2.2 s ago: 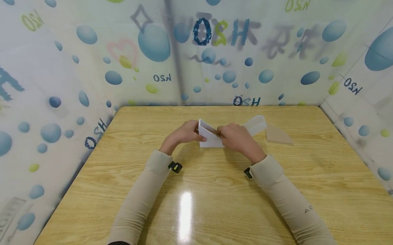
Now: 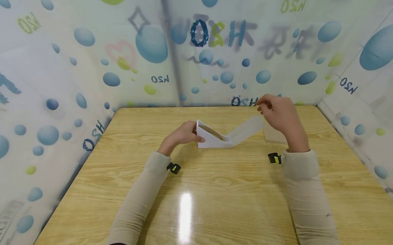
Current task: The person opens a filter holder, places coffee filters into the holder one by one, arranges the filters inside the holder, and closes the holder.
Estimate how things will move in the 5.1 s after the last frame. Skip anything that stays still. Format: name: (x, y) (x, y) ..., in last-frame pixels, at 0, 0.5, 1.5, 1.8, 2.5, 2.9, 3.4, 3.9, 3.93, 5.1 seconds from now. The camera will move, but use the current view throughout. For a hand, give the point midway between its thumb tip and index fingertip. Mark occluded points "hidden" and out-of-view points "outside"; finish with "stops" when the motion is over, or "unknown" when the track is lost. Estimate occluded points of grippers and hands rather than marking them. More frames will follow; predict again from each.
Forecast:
brown paper coffee filter: (272, 135) (272, 135) (274, 135) (275, 135) (274, 134) (274, 134) (274, 134) (274, 134) (274, 134) (278, 121)
right hand: (256, 105) (266, 109) (276, 129) (278, 131) (278, 135) (277, 135) (278, 133) (280, 132) (280, 132) (287, 118)

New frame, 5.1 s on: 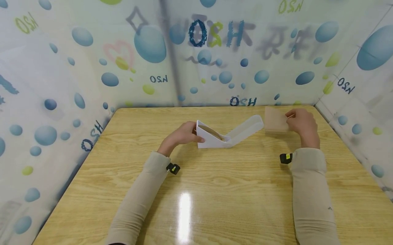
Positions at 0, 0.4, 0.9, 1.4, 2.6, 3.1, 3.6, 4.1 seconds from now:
brown paper coffee filter: (276, 120) (278, 115) (279, 108) (277, 104) (265, 101) (259, 102) (253, 102) (249, 103)
right hand: (285, 118) (288, 113) (290, 105) (288, 101) (275, 98) (270, 98) (264, 98) (259, 100)

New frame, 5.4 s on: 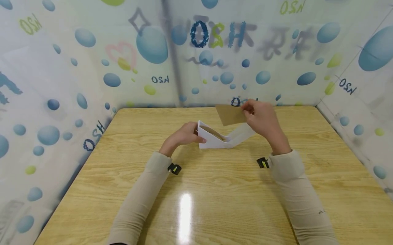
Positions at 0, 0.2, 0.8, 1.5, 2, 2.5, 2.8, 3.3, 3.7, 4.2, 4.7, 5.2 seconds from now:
brown paper coffee filter: (230, 115) (229, 115) (225, 118) (221, 121) (220, 122) (219, 123) (218, 123) (216, 125) (215, 127) stops
right hand: (240, 111) (237, 111) (233, 114) (230, 116) (228, 117) (227, 118) (226, 118) (225, 121) (223, 122) (221, 123) (220, 125) (219, 126)

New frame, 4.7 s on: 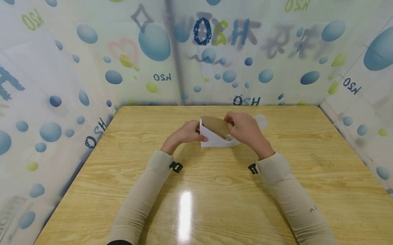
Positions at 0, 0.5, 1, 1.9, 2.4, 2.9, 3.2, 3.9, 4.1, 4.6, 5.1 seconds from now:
right hand: (223, 123) (222, 124) (221, 126) (220, 129) (220, 129) (219, 130) (219, 131) (218, 131) stops

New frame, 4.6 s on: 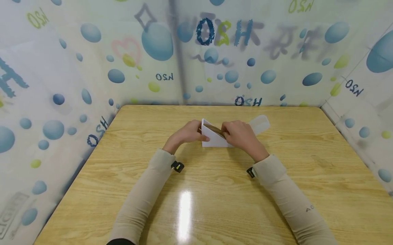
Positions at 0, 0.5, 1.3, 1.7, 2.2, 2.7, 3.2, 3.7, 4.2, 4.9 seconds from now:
translucent filter holder lid: (259, 125) (259, 125) (259, 125) (259, 125) (259, 125) (259, 125) (259, 125) (259, 125) (252, 130) (252, 129)
right hand: (220, 133) (220, 134) (220, 131) (224, 128) (230, 124) (235, 120) (244, 117) (251, 120) (258, 124) (257, 127)

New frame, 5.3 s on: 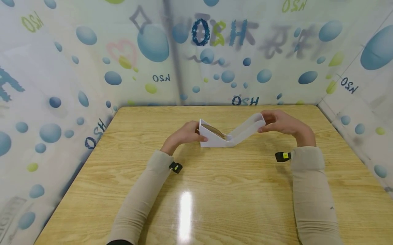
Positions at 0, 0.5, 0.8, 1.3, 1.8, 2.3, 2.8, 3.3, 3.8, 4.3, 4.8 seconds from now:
translucent filter holder lid: (247, 128) (246, 127) (245, 127) (243, 127) (242, 126) (241, 126) (238, 126) (237, 126) (235, 126) (233, 126) (231, 126)
right hand: (253, 125) (251, 124) (249, 124) (247, 122) (245, 122) (243, 120) (239, 121) (236, 121) (234, 122) (231, 125) (229, 127)

